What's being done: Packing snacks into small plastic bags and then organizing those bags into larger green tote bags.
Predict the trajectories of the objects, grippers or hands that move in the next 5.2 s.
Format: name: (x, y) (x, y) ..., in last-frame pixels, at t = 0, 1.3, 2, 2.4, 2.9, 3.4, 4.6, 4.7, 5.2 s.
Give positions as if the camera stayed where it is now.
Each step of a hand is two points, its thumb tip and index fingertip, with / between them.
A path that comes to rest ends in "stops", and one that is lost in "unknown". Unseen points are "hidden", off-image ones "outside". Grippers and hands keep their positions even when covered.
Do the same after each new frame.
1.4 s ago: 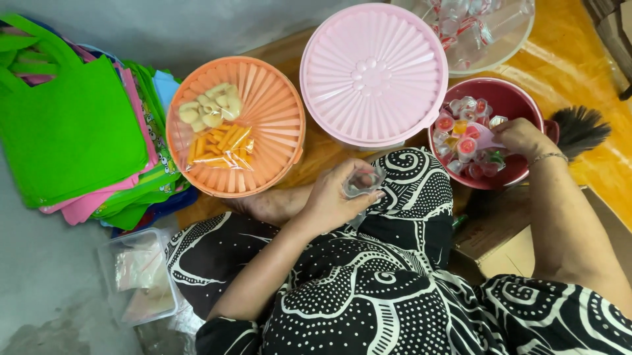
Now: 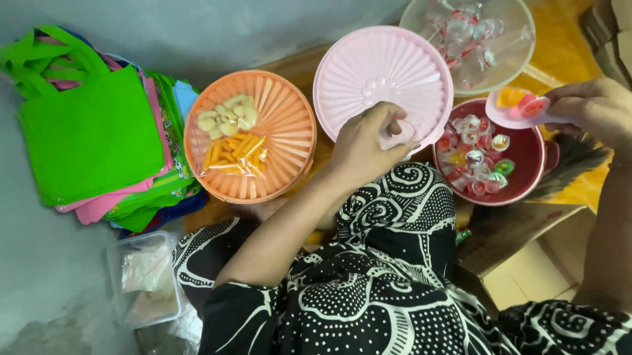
pink plastic rice spoon: (528, 111) (451, 57) (404, 50) (408, 47) (395, 57) (395, 55) (393, 155) (392, 151) (380, 174)
small clear zip bag: (396, 135) (395, 100) (391, 98) (386, 101) (390, 106) (390, 93) (355, 165) (352, 164) hidden
orange and red mini jelly cups: (520, 102) (394, 86) (395, 90) (395, 93) (392, 111) hidden hidden hidden hidden
left hand: (409, 145)/(400, 119) (413, 97)/(394, 84) (389, 78)/(391, 72) (386, 77)/(381, 67) (380, 99)/(387, 92) (373, 91)/(379, 73) (369, 182)/(369, 173) (371, 186)/(373, 169) (376, 179)/(382, 156)
right hand: (557, 105)/(542, 111) (443, 66)/(463, 69) (401, 90)/(398, 68) (392, 84)/(401, 79) (395, 90)/(404, 80) (385, 104)/(406, 77) (401, 175)/(407, 154) (405, 169)/(406, 156) (407, 185)/(388, 166)

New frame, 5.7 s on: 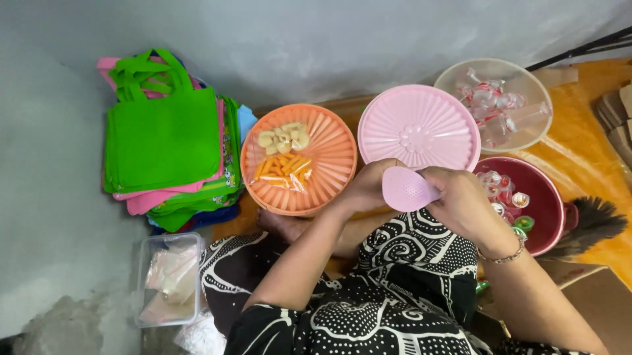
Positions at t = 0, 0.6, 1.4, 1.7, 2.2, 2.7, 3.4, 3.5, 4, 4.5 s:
pink plastic rice spoon: (411, 189) (417, 166) (412, 174) (411, 175) (410, 171) (424, 165) (538, 200) (541, 204) (521, 203) (510, 224)
small clear zip bag: hidden hidden (403, 153) (400, 154) (388, 160) (396, 157) (383, 159) (381, 159) (386, 166) (389, 171)
orange and red mini jelly cups: hidden hidden hidden hidden hidden (393, 166) (380, 166) (379, 166) (382, 173) (385, 177)
left hand: (405, 204)/(404, 182) (398, 188)/(396, 172) (395, 201)/(400, 176) (390, 193)/(391, 174) (401, 188)/(393, 132) (408, 179)/(405, 141) (400, 172)/(388, 145) (399, 172)/(387, 145) (402, 176)/(393, 154) (404, 181)/(398, 160)
right hand: (428, 203)/(421, 187) (423, 173)/(429, 167) (420, 180)/(423, 171) (420, 179)/(419, 168) (414, 175)/(413, 166) (407, 164)/(414, 156) (561, 211)/(556, 201) (561, 217)/(556, 205) (532, 209)/(528, 202) (524, 231)/(518, 220)

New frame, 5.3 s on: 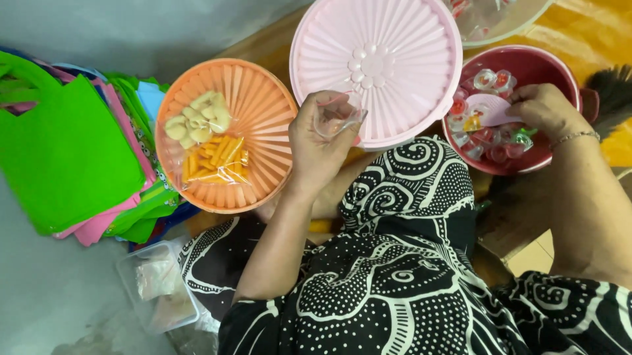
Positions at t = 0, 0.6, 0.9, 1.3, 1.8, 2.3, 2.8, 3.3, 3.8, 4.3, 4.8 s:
pink plastic rice spoon: (499, 110) (509, 106) (532, 91) (535, 51) (435, 18) (404, 21) (422, 48) (430, 61) (432, 66) (435, 84) (442, 85)
small clear zip bag: (339, 118) (349, 118) (356, 107) (389, 87) (395, 74) (367, 78) (375, 88) (376, 84) (398, 55) (391, 61) (389, 83)
orange and red mini jelly cups: hidden hidden (352, 119) (358, 118) (365, 117) (372, 116) (383, 112) (385, 109) (391, 90) (381, 96) (384, 113)
white mini jelly cup: hidden (493, 104) (519, 88) (531, 47) (421, 19) (368, 70) (371, 86) (368, 91) (387, 71) (396, 77) (377, 96)
left hand: (359, 121)/(347, 99) (367, 122)/(356, 101) (380, 116)/(362, 94) (412, 101)/(384, 72) (417, 91)/(387, 66) (393, 80)/(366, 66) (382, 99)/(362, 58) (382, 109)/(367, 69) (382, 134)/(367, 56) (382, 116)/(368, 81) (386, 120)/(388, 78)
right hand: (515, 113)/(511, 109) (522, 107)/(519, 102) (545, 96)/(543, 94) (565, 45)/(550, 28) (460, 12)/outside (391, 61)/(425, 5) (384, 76)/(394, 77) (398, 85)/(401, 74) (400, 102)/(405, 76) (406, 111)/(404, 80) (407, 111)/(410, 88)

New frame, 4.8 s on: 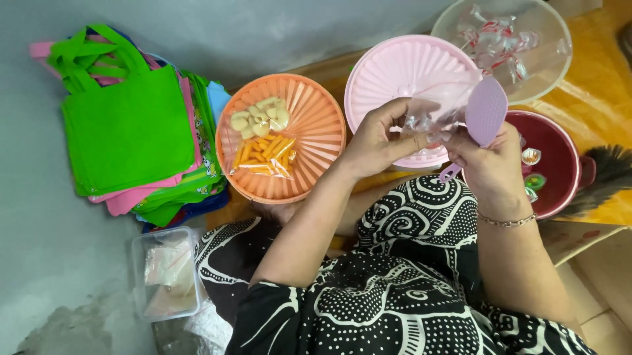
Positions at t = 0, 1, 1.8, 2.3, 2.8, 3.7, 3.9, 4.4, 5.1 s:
pink plastic rice spoon: (483, 120) (472, 104) (451, 121) (470, 93) (448, 89) (531, 193) (524, 173) stops
small clear zip bag: (436, 113) (423, 114) (418, 134) (428, 123) (419, 119) (424, 114) (422, 120) (424, 135) (418, 138)
orange and red mini jelly cups: (427, 137) (417, 132) (417, 144) hidden hidden (416, 130) (414, 135) (414, 138) (414, 143)
left hand: (429, 143)/(436, 109) (417, 122)/(421, 117) (420, 134)/(423, 121) (411, 128)/(415, 119) (413, 125)/(414, 120) (417, 121)/(415, 117) (417, 125)/(416, 122) (415, 134)/(417, 127) (416, 126)/(413, 123)
right hand: (446, 139)/(453, 121) (446, 121)/(449, 109) (441, 127)/(445, 124) (462, 120)/(470, 87) (456, 123)/(465, 94) (528, 212)/(537, 222) (536, 161)/(545, 152) (439, 136)/(441, 122) (432, 126)/(429, 120)

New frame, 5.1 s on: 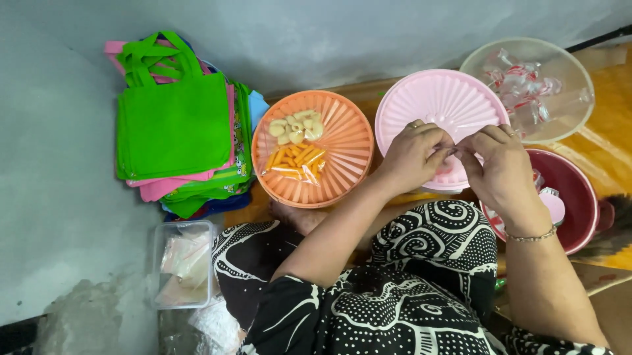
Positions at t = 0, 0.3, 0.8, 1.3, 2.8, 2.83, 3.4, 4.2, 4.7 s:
small clear zip bag: (447, 165) (444, 164) (442, 164) (448, 164) (441, 172) (441, 172) (417, 211) (375, 248) (374, 246)
orange and red mini jelly cups: (443, 170) (436, 168) (437, 165) (437, 170) (435, 181) (434, 182) (407, 222) (361, 262) (361, 264)
left hand: (447, 154)/(444, 151) (437, 153)/(433, 152) (438, 151)/(432, 152) (439, 156)/(433, 155) (435, 166)/(439, 162) (437, 167)/(438, 164) (419, 204)/(413, 204) (366, 237)/(365, 233) (369, 231)/(365, 231)
right hand: (463, 155)/(461, 150) (458, 160)/(459, 145) (458, 158)/(463, 143) (456, 167)/(464, 152) (449, 166)/(449, 153) (449, 167)/(449, 154) (433, 197)/(432, 193) (375, 230)/(371, 227) (377, 222)/(377, 213)

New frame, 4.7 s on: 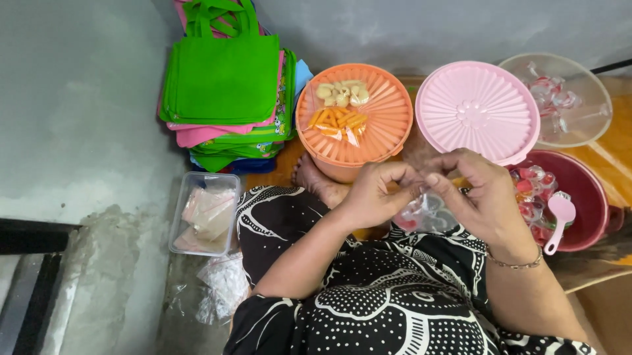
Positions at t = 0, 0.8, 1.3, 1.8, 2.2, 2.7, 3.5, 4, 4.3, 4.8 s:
small clear zip bag: (423, 205) (455, 203) (458, 220) (451, 221) (443, 211) (425, 214) (437, 203) (380, 174) (380, 166) (390, 172)
orange and red mini jelly cups: (407, 221) (447, 216) (458, 229) (453, 231) hidden hidden (437, 220) (396, 194) (391, 188) (394, 195)
left hand: (419, 191)/(415, 191) (445, 198)/(445, 193) (452, 216)/(456, 210) (450, 216)/(451, 209) (438, 211)/(439, 205) (427, 217)/(423, 218) (405, 230)/(404, 158) (384, 172)/(393, 170) (417, 196)/(399, 174) (399, 203)/(387, 189)
right hand: (431, 182)/(432, 173) (467, 212)/(466, 200) (477, 218)/(473, 220) (470, 214)/(466, 216) (463, 206)/(461, 206) (440, 210)/(434, 210) (468, 191)/(462, 186) (410, 196)/(405, 174) (421, 179)/(413, 183) (404, 193)/(404, 181)

